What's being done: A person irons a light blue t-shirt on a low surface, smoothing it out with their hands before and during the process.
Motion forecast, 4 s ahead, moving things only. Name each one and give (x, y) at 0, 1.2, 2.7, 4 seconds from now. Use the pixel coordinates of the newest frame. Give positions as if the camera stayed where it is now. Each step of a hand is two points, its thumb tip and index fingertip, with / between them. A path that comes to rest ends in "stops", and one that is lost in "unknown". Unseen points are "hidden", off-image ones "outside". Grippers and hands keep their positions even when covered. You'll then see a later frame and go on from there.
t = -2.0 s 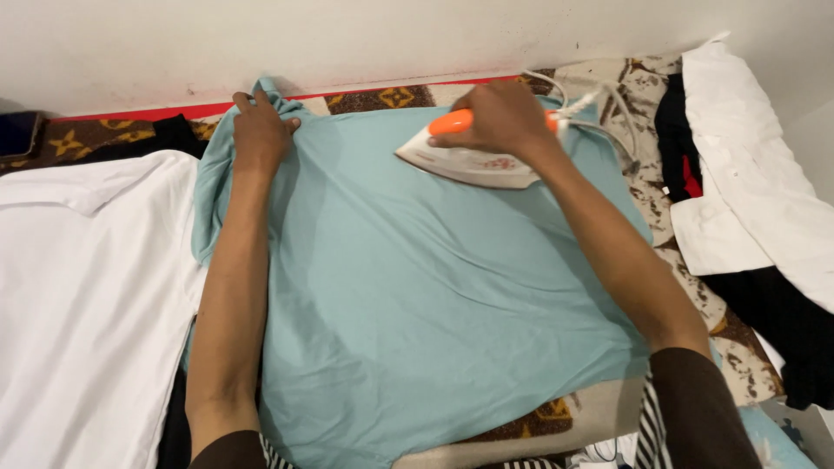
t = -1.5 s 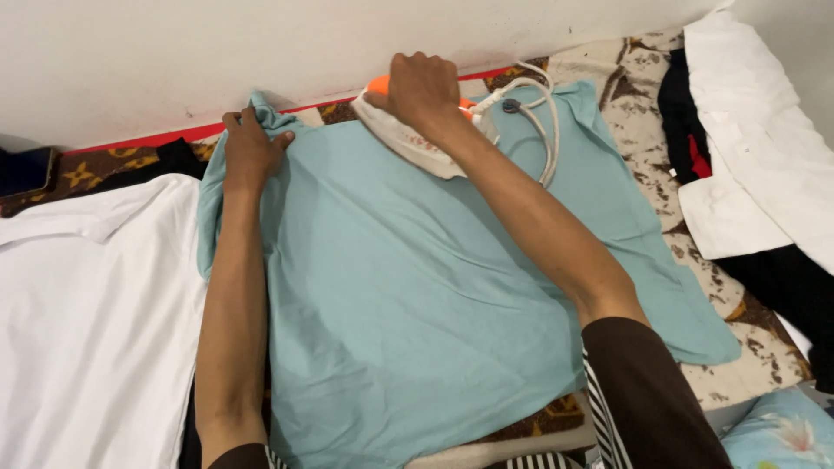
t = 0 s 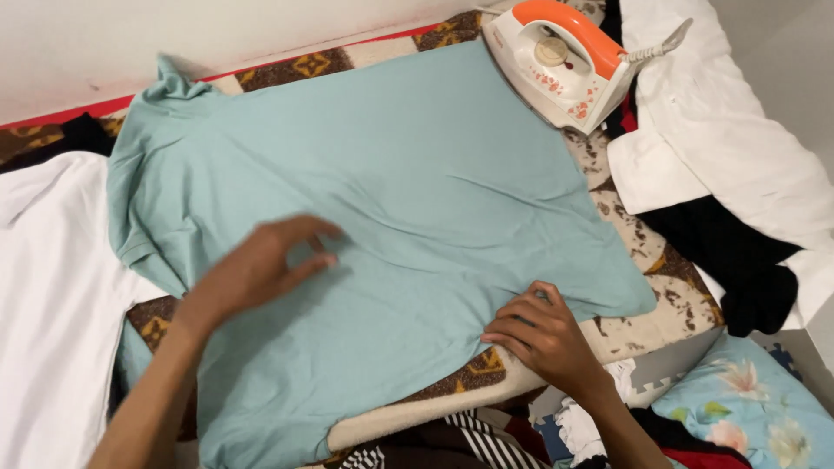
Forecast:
left hand: (326, 263)/(332, 231) (323, 364)/(341, 346) (211, 369)/(195, 345) (54, 293)/(31, 272)
right hand: (484, 340)/(488, 336) (494, 393)/(498, 390) (465, 184)/(459, 139) (460, 181)/(457, 135)

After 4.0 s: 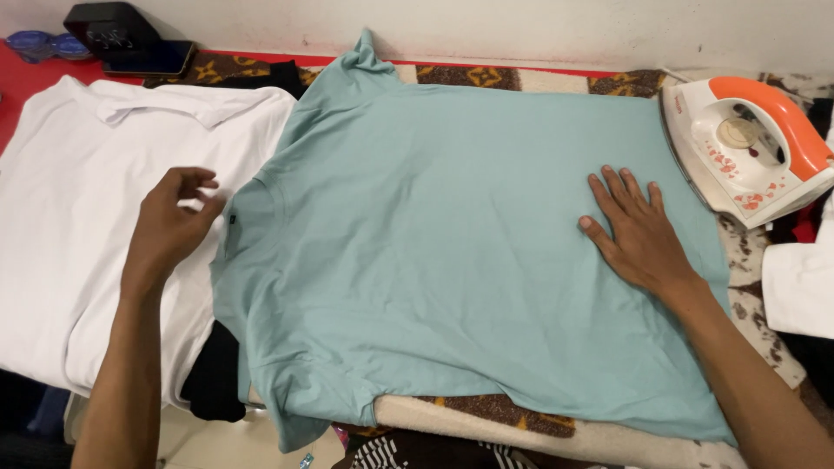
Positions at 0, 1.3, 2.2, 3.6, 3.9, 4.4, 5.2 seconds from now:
white and orange iron: (743, 150) (743, 150) (743, 150) (704, 148) (646, 266) (679, 251) (626, 183)
left hand: (221, 202)/(211, 180) (428, 352)/(442, 302) (239, 403)/(246, 407) (440, 139)/(422, 101) stops
right hand: (585, 223)/(596, 178) (570, 268)/(589, 189) (478, 421)/(465, 365) (676, 107)/(720, 107) (633, 273)/(645, 245) (650, 224)/(689, 215) (601, 146)/(638, 136)

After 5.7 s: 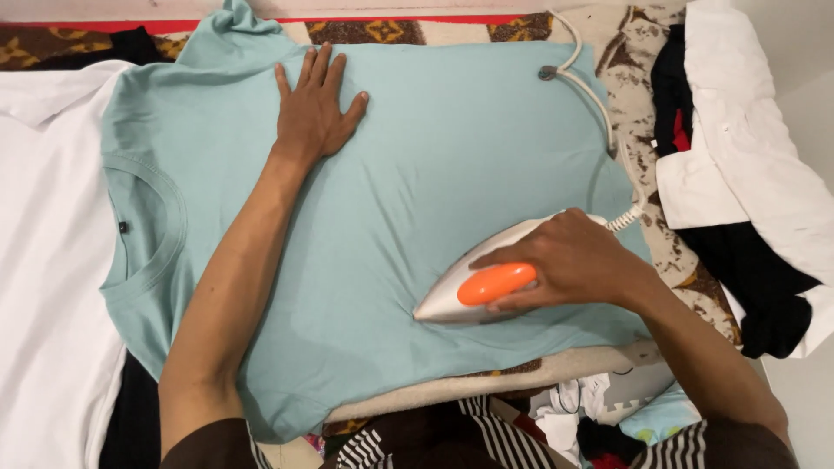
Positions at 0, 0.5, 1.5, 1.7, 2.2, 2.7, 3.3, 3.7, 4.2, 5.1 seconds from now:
white and orange iron: (506, 276) (472, 153) (619, 161) (615, 117) (596, 64) (594, 75) (626, 303) (639, 262) (675, 232) (584, 291)
left hand: (362, 96)/(336, 56) (360, 95)/(339, 56) (362, 91)/(340, 52) (362, 90)/(339, 52) (365, 92)/(342, 53) (367, 92)/(347, 54) (365, 94)/(345, 57) (363, 90)/(344, 54) (362, 92)/(343, 56) (321, 89)/(312, 57)
right hand: (495, 301)/(481, 257) (441, 142)/(460, 121) (596, 158)/(603, 135) (585, 91)/(620, 75) (574, 19)/(620, 20) (566, 52)/(602, 40) (613, 341)/(592, 301) (622, 285)/(625, 255) (651, 203)/(679, 193) (581, 317)/(572, 279)

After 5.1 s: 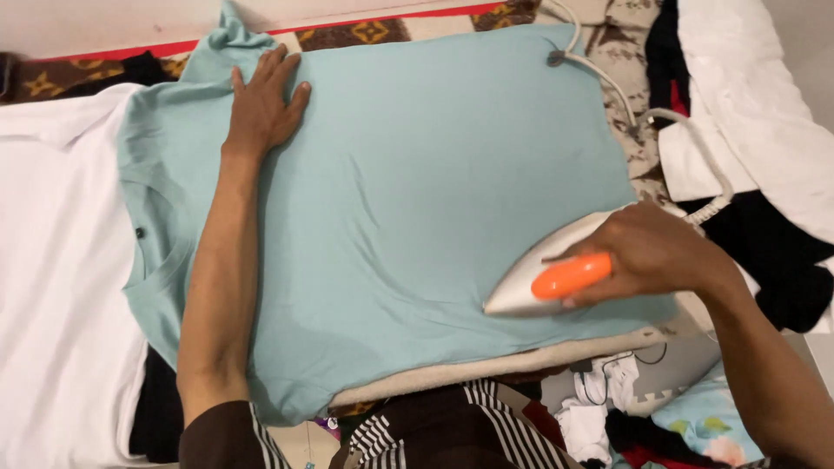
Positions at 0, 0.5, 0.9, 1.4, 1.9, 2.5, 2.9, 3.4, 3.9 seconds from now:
white and orange iron: (573, 271) (489, 260) (472, 220) (455, 239) (415, 225) (396, 310) (343, 248) (270, 266) (222, 285)
light blue t-shirt: (391, 208) (391, 208) (391, 208) (370, 218) (354, 213) (344, 225) (355, 226) (331, 250) (328, 251)
left hand: (305, 88)/(295, 57) (288, 83)/(276, 55) (276, 113)/(261, 83) (183, 284)/(145, 274) (136, 288)/(121, 286) (109, 288)/(99, 283) (155, 381)/(132, 392) (120, 394)/(105, 392) (32, 405)/(61, 401)
right hand: (576, 298)/(567, 260) (482, 289)/(479, 248) (441, 210)/(463, 178) (427, 234)/(442, 201) (395, 224)/(398, 194) (395, 343)/(378, 307) (318, 261)/(323, 226) (224, 278)/(243, 235) (184, 307)/(193, 267)

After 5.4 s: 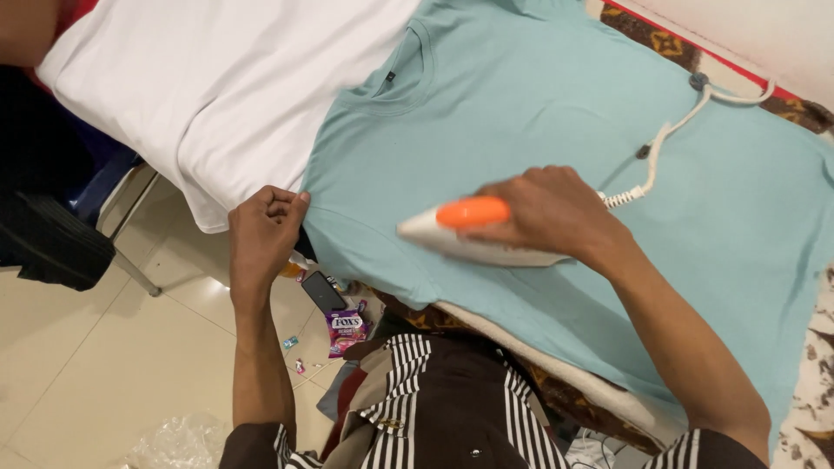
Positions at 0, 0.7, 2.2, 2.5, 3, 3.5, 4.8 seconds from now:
white and orange iron: (485, 232) (533, 209) (576, 319) (598, 187) (577, 88) (513, 50) (516, 21)
light blue t-shirt: (560, 195) (563, 202) (574, 199) (565, 200) (563, 194) (563, 208) (575, 210)
left hand: (301, 196)/(297, 206) (306, 198)/(301, 209) (322, 179)/(297, 171) (389, 72)/(378, 56) (420, 20)/(408, 31) (403, 18)/(389, 14) (392, 17)/(388, 22)
right hand: (472, 233)/(484, 213) (509, 201)/(536, 200) (558, 346)/(569, 301) (578, 173)/(613, 153) (552, 67)/(581, 58) (484, 39)/(515, 26) outside

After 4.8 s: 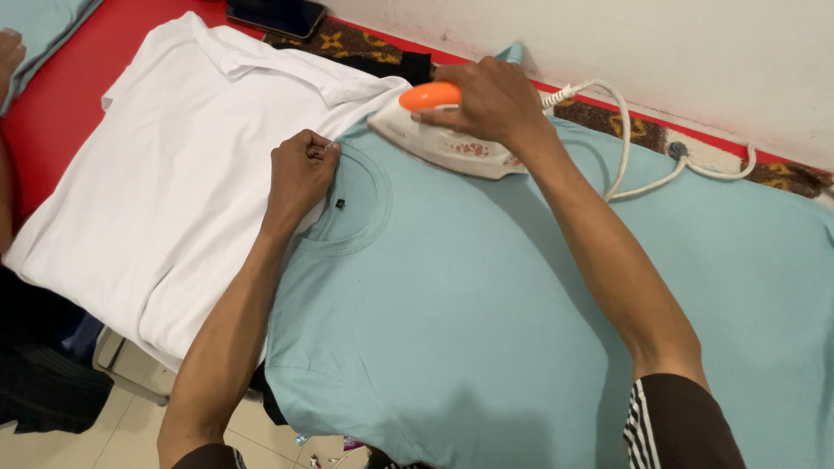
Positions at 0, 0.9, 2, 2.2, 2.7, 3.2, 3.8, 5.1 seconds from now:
white and orange iron: (451, 133) (534, 124) (530, 119) (535, 138) (613, 211) (653, 235) (602, 177) (758, 211)
light blue t-shirt: (547, 300) (547, 304) (543, 310) (539, 311) (535, 297) (532, 290) (537, 285) (537, 285)
left hand: (336, 149)/(333, 153) (337, 151)/(336, 157) (338, 150)/(334, 156) (337, 150)/(335, 156) (338, 147)/(333, 153) (341, 147)/(333, 152) (505, 117)/(512, 99) (512, 112)/(514, 88)
right hand: (419, 122)/(448, 92) (499, 104)/(531, 91) (503, 98)/(536, 83) (506, 119)/(536, 112) (591, 193)/(611, 183) (633, 232)/(660, 220) (580, 168)/(606, 155) (744, 201)/(795, 204)

